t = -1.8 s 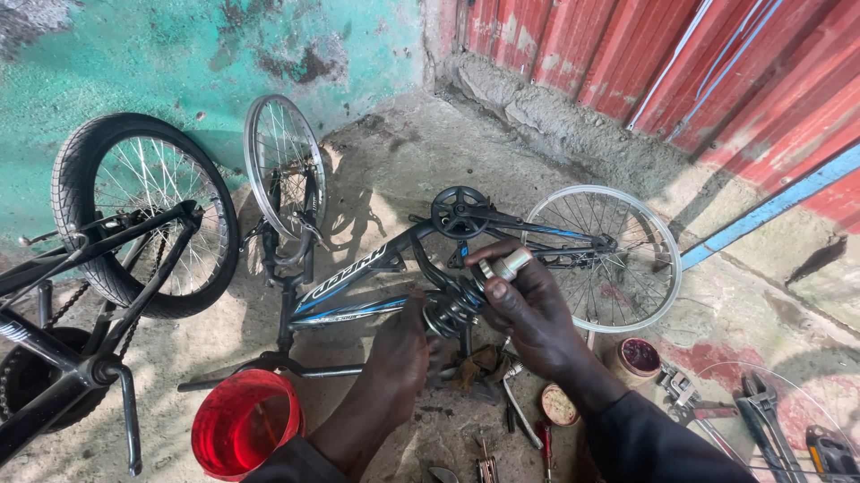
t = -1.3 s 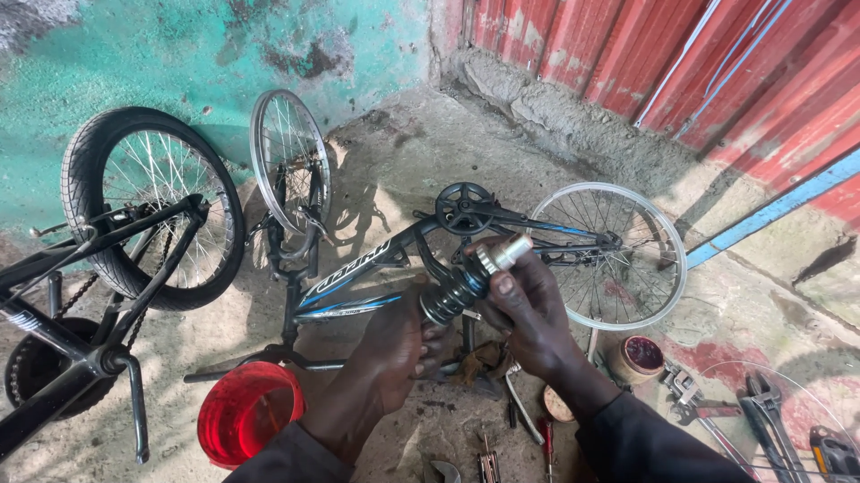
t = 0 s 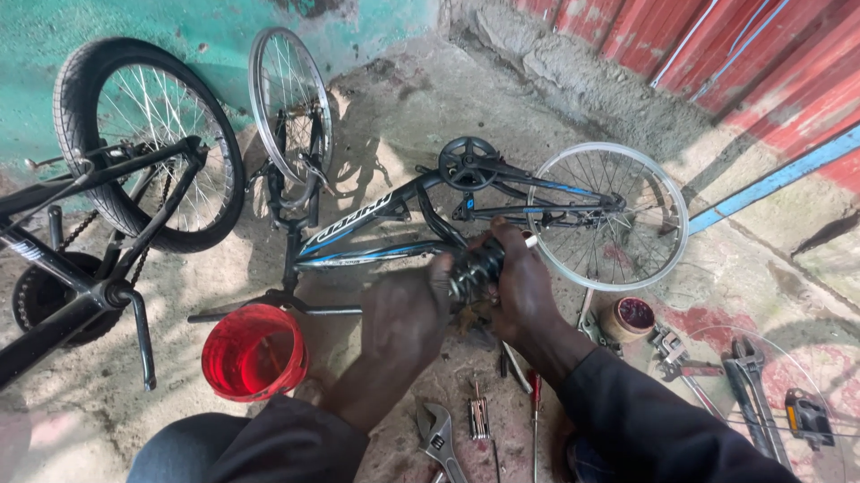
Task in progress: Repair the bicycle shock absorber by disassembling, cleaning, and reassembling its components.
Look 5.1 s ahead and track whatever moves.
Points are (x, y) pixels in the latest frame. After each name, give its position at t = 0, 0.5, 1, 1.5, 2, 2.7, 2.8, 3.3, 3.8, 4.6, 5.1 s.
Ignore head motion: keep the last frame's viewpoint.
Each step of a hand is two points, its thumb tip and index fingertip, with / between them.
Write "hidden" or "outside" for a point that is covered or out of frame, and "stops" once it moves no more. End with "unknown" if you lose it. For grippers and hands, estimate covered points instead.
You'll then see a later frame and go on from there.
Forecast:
black coil-spring shock absorber: (478, 268) (532, 238) (548, 229) (551, 218) (509, 272) (505, 295) (504, 303) (494, 294) (497, 299) (496, 313) (490, 319)
left hand: (449, 257)/(435, 311) (481, 236)/(490, 285) (505, 233)/(508, 276) (529, 249)/(496, 239) (451, 270)/(485, 292) (444, 279)/(474, 341) (472, 296)/(459, 318) (437, 292)/(460, 335) (434, 277)/(470, 316) (455, 286)/(495, 312) (443, 284)/(473, 344)
right hand: (492, 219)/(463, 251) (575, 184)/(531, 210) (581, 176)/(546, 201) (574, 170)/(538, 193) (534, 232)/(503, 253) (537, 255)/(498, 273) (518, 267)/(502, 284) (516, 253)/(498, 264) (525, 260)/(494, 280) (510, 300)/(488, 301) (500, 286)/(484, 301)

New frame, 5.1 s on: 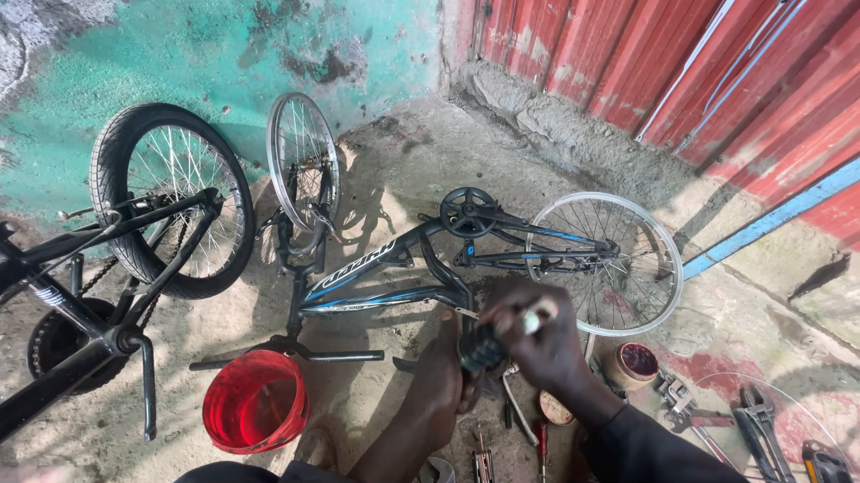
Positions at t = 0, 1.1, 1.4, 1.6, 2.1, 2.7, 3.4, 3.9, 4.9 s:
black coil-spring shock absorber: (492, 341) (496, 337) (491, 329) (498, 318) (493, 319) (498, 306) (502, 300) (498, 306) (513, 287)
left hand: (447, 310)/(476, 366) (453, 310)/(478, 351) (458, 313)/(458, 331) (449, 298)/(477, 349) (445, 309)/(453, 344) (469, 285)/(459, 313) (459, 276)/(459, 328) (464, 279)/(452, 312) (462, 272)/(483, 311)
right hand: (500, 306)/(486, 323) (514, 303)/(496, 319) (504, 294)/(493, 309) (523, 282)/(500, 297) (503, 287)/(494, 301) (507, 280)/(490, 293) (527, 267)/(508, 278) (508, 279)/(491, 295) (542, 254)/(520, 270)

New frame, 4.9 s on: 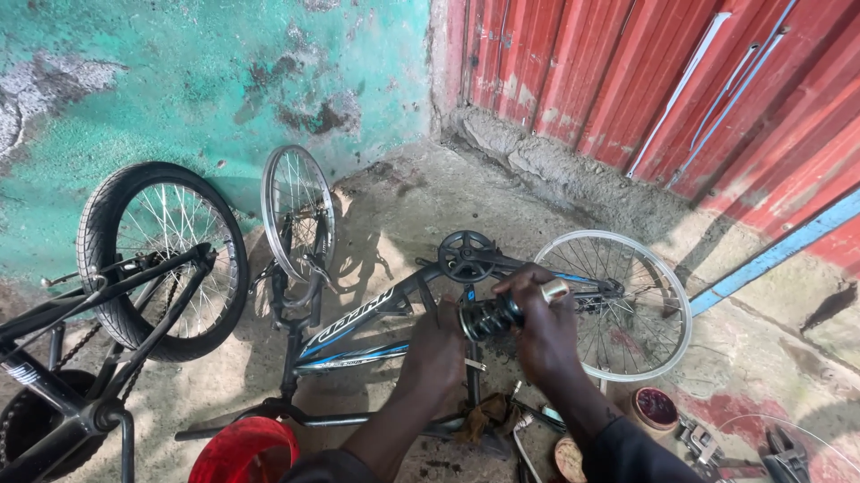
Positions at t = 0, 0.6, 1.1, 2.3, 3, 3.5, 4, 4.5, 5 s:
black coil-spring shock absorber: (496, 313) (492, 317) (495, 317) (495, 327) (501, 311) (504, 314) (498, 325) (501, 313) (480, 305)
left hand: (448, 300)/(470, 337) (442, 300)/(458, 351) (443, 298)/(466, 349) (459, 300)/(449, 343) (441, 289)/(459, 345) (458, 299)/(464, 347) (450, 292)/(449, 340) (451, 287)/(454, 339) (464, 294)/(470, 330)
right hand: (520, 279)/(501, 296) (512, 282)/(490, 296) (518, 286)/(496, 300) (503, 308)/(487, 318) (523, 273)/(506, 293) (528, 277)/(511, 292) (507, 302)/(491, 311) (514, 289)/(498, 300) (488, 302)/(463, 284)

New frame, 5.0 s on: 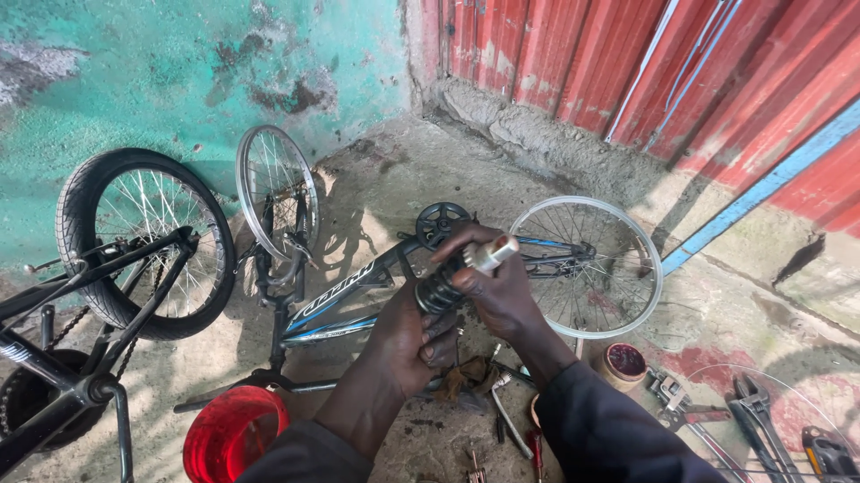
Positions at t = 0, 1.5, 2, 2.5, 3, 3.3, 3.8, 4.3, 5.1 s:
black coil-spring shock absorber: (454, 279) (483, 289) (471, 297) (470, 301) (449, 308) (426, 318) (417, 323) (425, 325) (438, 309)
left hand: (440, 269)/(445, 306) (425, 283)/(452, 319) (429, 278)/(444, 317) (424, 276)/(437, 307) (415, 261)/(457, 280) (441, 274)/(447, 292) (415, 273)/(441, 267) (437, 292)/(427, 286) (460, 306)/(456, 275)
right hand: (456, 276)/(435, 259) (497, 255)/(481, 265) (480, 263)/(469, 286) (466, 275)/(456, 291) (413, 262)/(436, 291) (463, 261)/(439, 279) (475, 265)/(415, 300) (487, 274)/(481, 268) (462, 286)/(463, 290)

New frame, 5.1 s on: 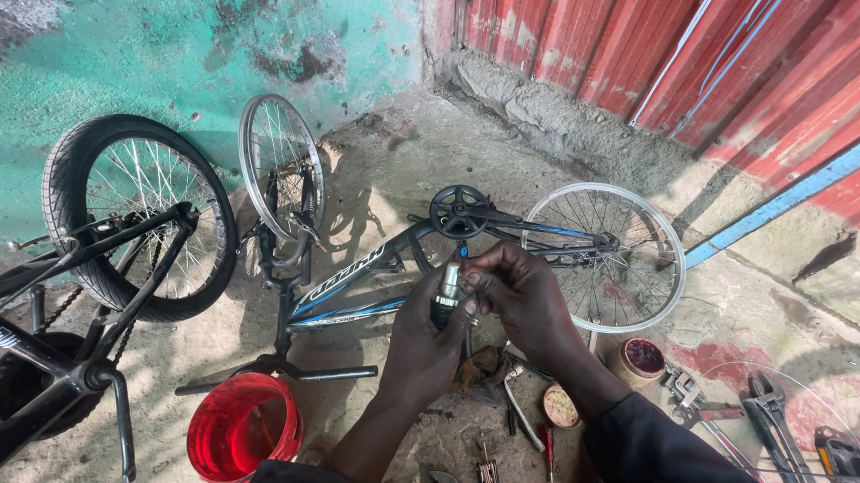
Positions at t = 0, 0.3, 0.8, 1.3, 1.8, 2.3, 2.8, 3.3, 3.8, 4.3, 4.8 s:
black coil-spring shock absorber: (445, 298) (443, 296) (441, 287) (447, 289) (454, 294) (449, 304) (427, 281) (435, 282) (432, 303) (406, 292) (383, 285)
small brown bushing: (465, 279) (465, 280) (462, 272) (468, 270) (471, 271) (476, 270) (480, 269) (484, 268) (489, 260) (492, 261) (515, 243)
left hand: (468, 296)/(464, 263) (466, 295)/(474, 274) (460, 288)/(448, 252) (470, 296)/(453, 250) (469, 303)/(456, 250) (454, 324)/(452, 255) (438, 280)/(431, 247) (445, 285)/(440, 264) (417, 273)/(430, 261) (376, 280)/(385, 270) (353, 274)/(365, 260)
right hand: (470, 275)/(471, 279) (467, 281)/(472, 285) (463, 279)/(462, 269) (469, 271)/(471, 266) (470, 273)/(473, 282) (465, 294)/(447, 275) (505, 263)/(502, 251) (482, 268)/(471, 262) (490, 259)/(478, 257) (490, 256)/(479, 262) (514, 240)/(503, 244)

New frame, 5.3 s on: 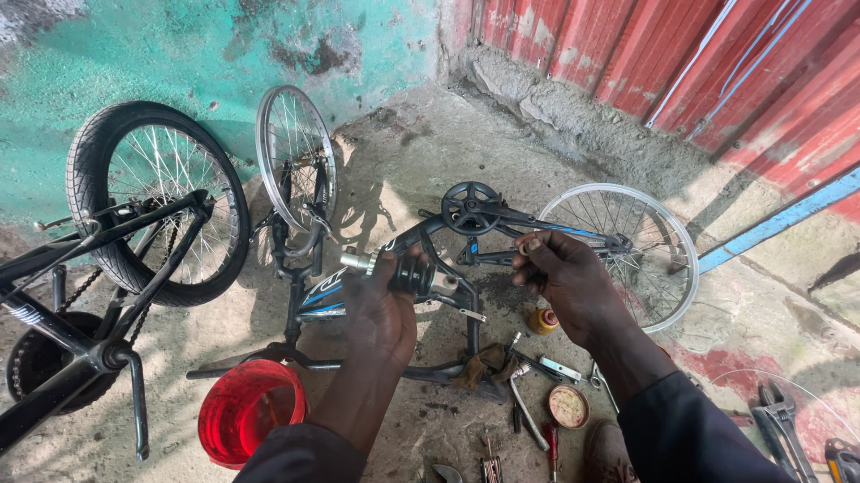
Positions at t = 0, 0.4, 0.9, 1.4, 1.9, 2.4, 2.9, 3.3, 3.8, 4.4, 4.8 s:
black coil-spring shock absorber: (402, 274) (417, 282) (432, 299) (467, 287) (459, 287) (467, 287) (473, 290) (471, 289) stops
small brown bushing: (529, 247) (531, 244) (516, 255) (475, 272) (473, 274) (475, 274) (476, 273) (478, 273) (477, 268) (483, 269) (487, 268)
left hand: (398, 251)/(376, 260) (409, 257)/(392, 258) (418, 274)/(415, 268) (470, 286)/(478, 264) (471, 280)/(482, 274) (472, 282)/(487, 279) (466, 279)/(490, 280) (454, 277)/(483, 259) (457, 277)/(463, 243) (477, 308)/(466, 246) (477, 297)/(464, 249)
right hand: (528, 242)/(516, 248) (532, 240)/(520, 244) (517, 256)/(507, 251) (481, 277)/(477, 272) (482, 279)/(473, 277) (481, 279)/(472, 266) (486, 274)/(470, 258) (472, 286)/(470, 265) (475, 280)/(476, 264) (484, 272)/(488, 276) (490, 266)/(477, 256)

